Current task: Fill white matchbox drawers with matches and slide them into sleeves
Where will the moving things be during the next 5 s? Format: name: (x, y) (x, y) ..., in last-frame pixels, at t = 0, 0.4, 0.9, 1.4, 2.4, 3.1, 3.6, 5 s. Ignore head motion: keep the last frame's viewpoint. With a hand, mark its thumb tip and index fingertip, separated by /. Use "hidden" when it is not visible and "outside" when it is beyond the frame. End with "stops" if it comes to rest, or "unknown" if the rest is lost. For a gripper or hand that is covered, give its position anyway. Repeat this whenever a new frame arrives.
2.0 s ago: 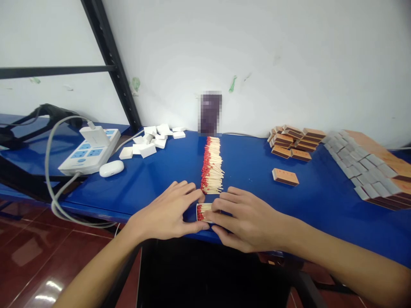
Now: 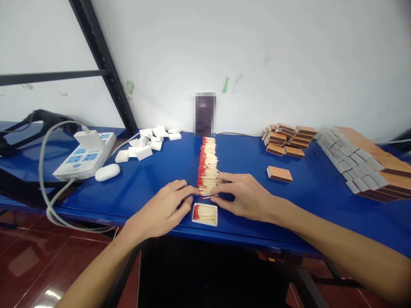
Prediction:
left hand: (193, 198)/(202, 195) (194, 199)/(202, 193) (191, 199)/(201, 192) (190, 199)/(201, 193) (193, 199)/(202, 194) (195, 201)/(208, 191) (204, 218)/(206, 201) (201, 221)/(197, 209)
right hand: (214, 197)/(212, 196) (214, 196)/(212, 199) (214, 196)/(208, 197) (214, 195)/(207, 196) (215, 198)/(208, 198) (213, 199)/(212, 201) (220, 199)/(223, 202) (221, 199)/(223, 202)

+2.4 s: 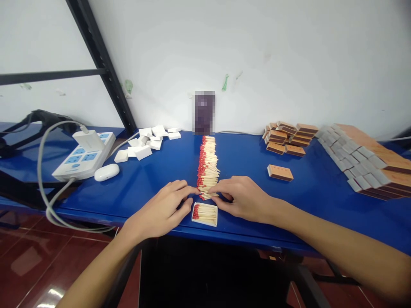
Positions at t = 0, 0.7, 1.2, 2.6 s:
left hand: (193, 199)/(202, 194) (195, 201)/(208, 191) (204, 218)/(206, 200) (202, 220)/(197, 209)
right hand: (215, 197)/(208, 197) (213, 198)/(213, 200) (220, 198)/(223, 202) (221, 198)/(223, 201)

